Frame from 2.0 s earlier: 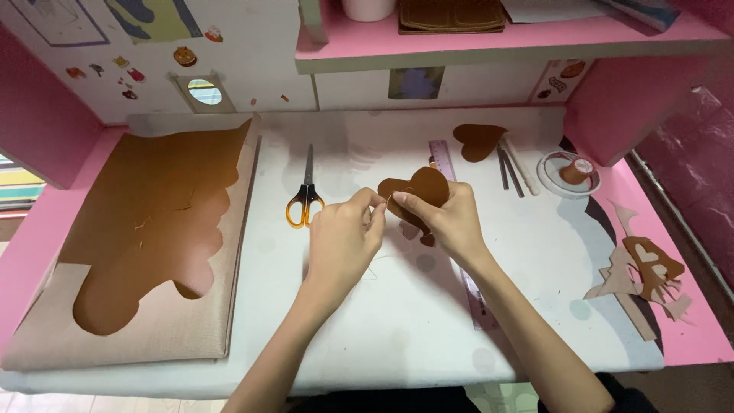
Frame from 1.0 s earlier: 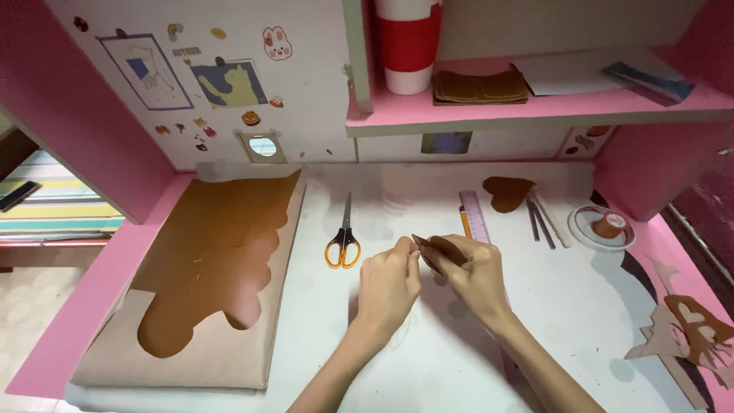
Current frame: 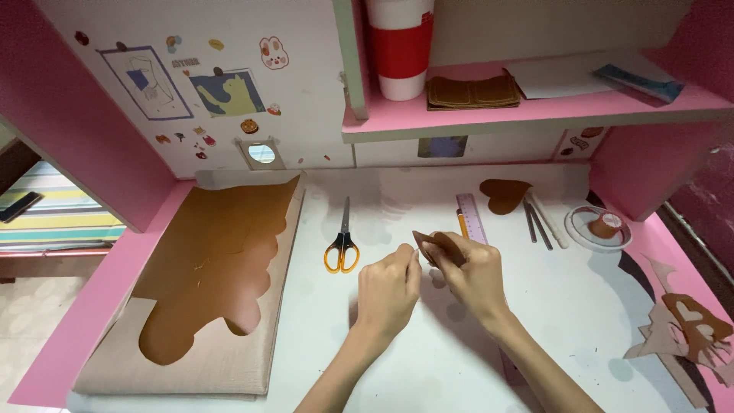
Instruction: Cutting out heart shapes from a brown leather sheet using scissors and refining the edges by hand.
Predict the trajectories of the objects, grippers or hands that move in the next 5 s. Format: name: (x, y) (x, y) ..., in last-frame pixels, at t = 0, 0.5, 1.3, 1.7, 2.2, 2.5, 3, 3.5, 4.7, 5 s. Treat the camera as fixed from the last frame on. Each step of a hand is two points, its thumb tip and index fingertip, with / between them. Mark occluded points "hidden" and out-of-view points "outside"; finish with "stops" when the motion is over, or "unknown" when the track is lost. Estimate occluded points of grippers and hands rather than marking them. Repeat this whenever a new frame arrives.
brown leather heart pieces: (440, 247) (439, 254) (437, 251) (437, 252) (434, 256) (428, 263) (459, 239) (483, 224) (461, 240) (461, 239)
sewing needle with thread: (416, 251) (416, 251) (411, 253) (409, 262) (407, 262) (368, 233) (329, 229) hidden (427, 242) (427, 242)
left hand: (412, 254)/(413, 271) (412, 254)/(412, 271) (409, 251)/(425, 241) (407, 256)/(423, 246) (399, 251)/(416, 243) (358, 232)/(363, 230) (328, 224)/(333, 231) (241, 239)/(243, 246) (424, 243)/(429, 242) (423, 244)/(428, 243)
right hand: (425, 249)/(427, 249) (426, 252)/(419, 250) (420, 248)/(425, 259) (420, 250)/(432, 260) (412, 253)/(428, 260) (412, 263)/(426, 269) (441, 237)/(449, 247) (468, 222)/(467, 224) (445, 238)/(448, 246) (443, 239)/(449, 245)

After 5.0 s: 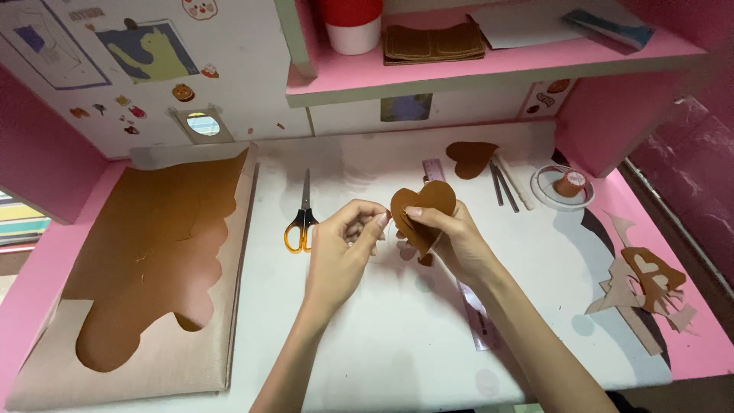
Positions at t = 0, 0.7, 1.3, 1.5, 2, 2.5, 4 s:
left hand: (383, 218)/(389, 216) (383, 219)/(391, 219) (391, 220)/(398, 218) (384, 219)/(393, 220) (374, 218)/(387, 223) (375, 222)/(386, 220) (381, 229)/(382, 243)
right hand: (404, 212)/(411, 218) (404, 218)/(405, 216) (410, 214)/(396, 219) (406, 215)/(399, 215) (390, 220)/(395, 220) (390, 220)/(398, 220) (396, 219)/(403, 207)

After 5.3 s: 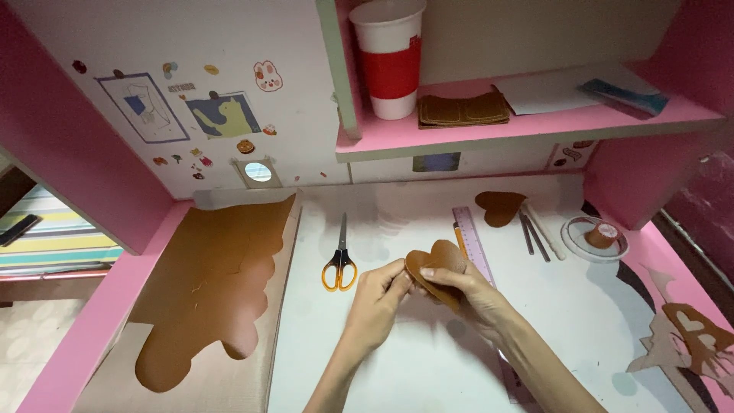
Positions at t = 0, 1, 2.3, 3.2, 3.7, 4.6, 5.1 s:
brown leather heart pieces: (437, 268) (443, 261) (463, 248) (451, 251) (453, 257) (468, 245) (491, 235)
sewing needle with thread: (407, 268) hidden (436, 249) (439, 268) (434, 261) (434, 276) (465, 318)
left hand: (408, 274)/(410, 294) (415, 269)/(423, 278) (429, 247)/(436, 249) (399, 246)/(403, 250) (430, 266)/(434, 264) (437, 280)/(442, 279) (455, 350)/(461, 352)
right hand: (421, 271)/(438, 276) (423, 273)/(430, 274) (440, 250)/(441, 244) (433, 252)/(433, 245) (431, 253)/(440, 259) (452, 240)/(462, 253) (475, 222)/(482, 234)

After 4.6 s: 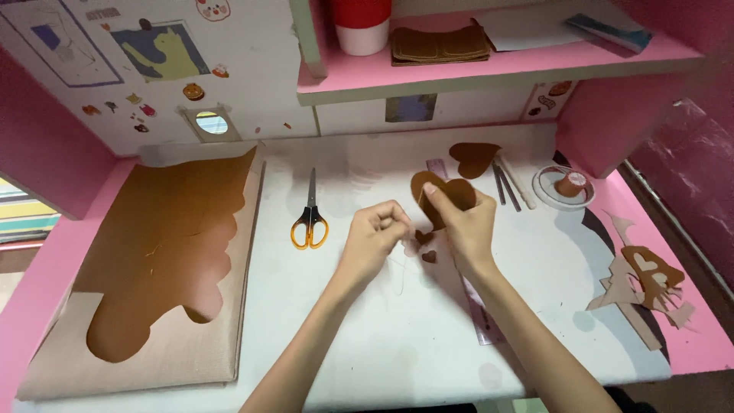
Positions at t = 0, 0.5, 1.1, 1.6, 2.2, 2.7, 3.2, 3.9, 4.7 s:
brown leather heart pieces: (443, 195) (467, 182) (447, 190) (414, 211) (420, 190) (417, 192) (426, 188) (429, 186) (425, 194)
sewing needle with thread: (408, 227) (440, 267) (417, 234) hidden hidden hidden (405, 200) (404, 203) (402, 207)
left hand: (411, 231)/(416, 230) (430, 299)/(436, 301) (412, 229)/(420, 242) (394, 214)/(390, 214) (395, 211)/(396, 211) (392, 208)/(392, 209) (357, 204)/(375, 188) (398, 212)/(402, 212) (393, 215)/(399, 216)
right hand: (427, 190)/(437, 204) (450, 170)/(458, 182) (436, 180)/(442, 192) (403, 217)/(402, 189) (405, 208)/(408, 205) (405, 208)/(405, 208) (411, 201)/(414, 198) (413, 197)/(417, 193) (406, 199)/(413, 195)

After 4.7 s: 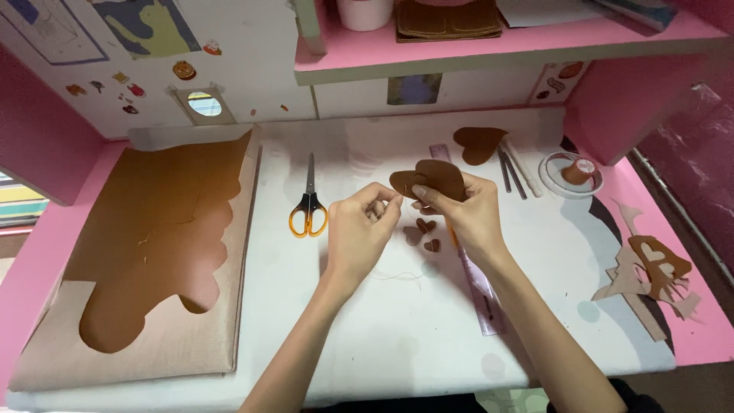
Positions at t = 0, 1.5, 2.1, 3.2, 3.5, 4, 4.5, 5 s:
brown leather heart pieces: (429, 181) (427, 180) (420, 192) (408, 203) (422, 188) (419, 190) (416, 190) (438, 168)
sewing needle with thread: (404, 195) (403, 197) (397, 198) hidden hidden (397, 201) (392, 206) (288, 152)
left hand: (394, 203)/(401, 204) (395, 203)/(400, 206) (390, 206)/(397, 206) (391, 209)/(394, 215) (374, 188)/(381, 199) (390, 197)/(398, 193) (387, 199)/(396, 192) (285, 160)/(292, 159)
right hand: (408, 186)/(416, 182) (411, 187)/(416, 188) (407, 202)/(402, 185) (412, 204)/(401, 201) (410, 197)/(404, 185) (402, 195)/(407, 195) (392, 203)/(399, 211) (427, 178)/(421, 186)

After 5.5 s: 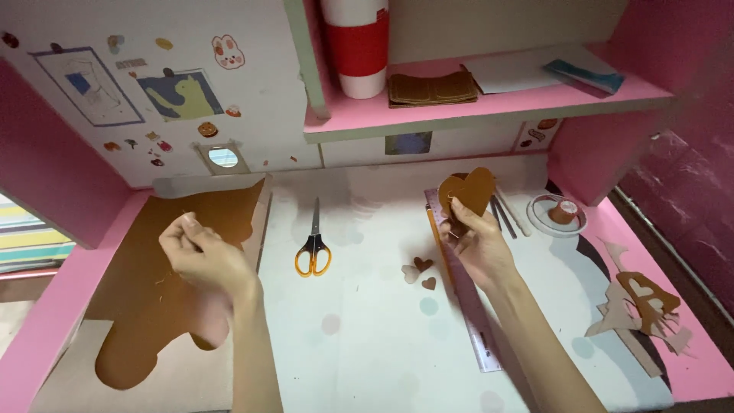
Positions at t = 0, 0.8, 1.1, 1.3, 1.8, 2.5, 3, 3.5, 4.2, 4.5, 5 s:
brown leather heart pieces: (466, 195) (431, 214) (428, 214) (428, 215) (426, 216) (423, 219) (423, 219) (424, 219) (419, 223) (426, 228) (427, 228)
sewing needle with thread: (187, 217) (409, 232) (407, 229) (407, 230) (401, 229) (404, 232) (404, 234) (403, 234) (412, 236) (417, 245) (416, 244)
left hand: (189, 218)/(196, 216) (399, 236)/(407, 235) (398, 235)/(406, 235) (395, 237)/(404, 235) (390, 238)/(399, 235) (393, 237)/(402, 237) (393, 239)/(401, 236) (395, 236)/(404, 235) (404, 243)/(410, 244) (410, 248)/(415, 251) (414, 244)/(421, 246)
right hand: (453, 200)/(451, 204) (425, 222)/(419, 228) (424, 223)/(421, 232) (425, 223)/(423, 232) (423, 224)/(421, 234) (421, 227)/(418, 236) (419, 227)/(419, 237) (418, 228)/(421, 239) (420, 234)/(412, 235) (425, 239)/(416, 237) (428, 234)/(416, 234)

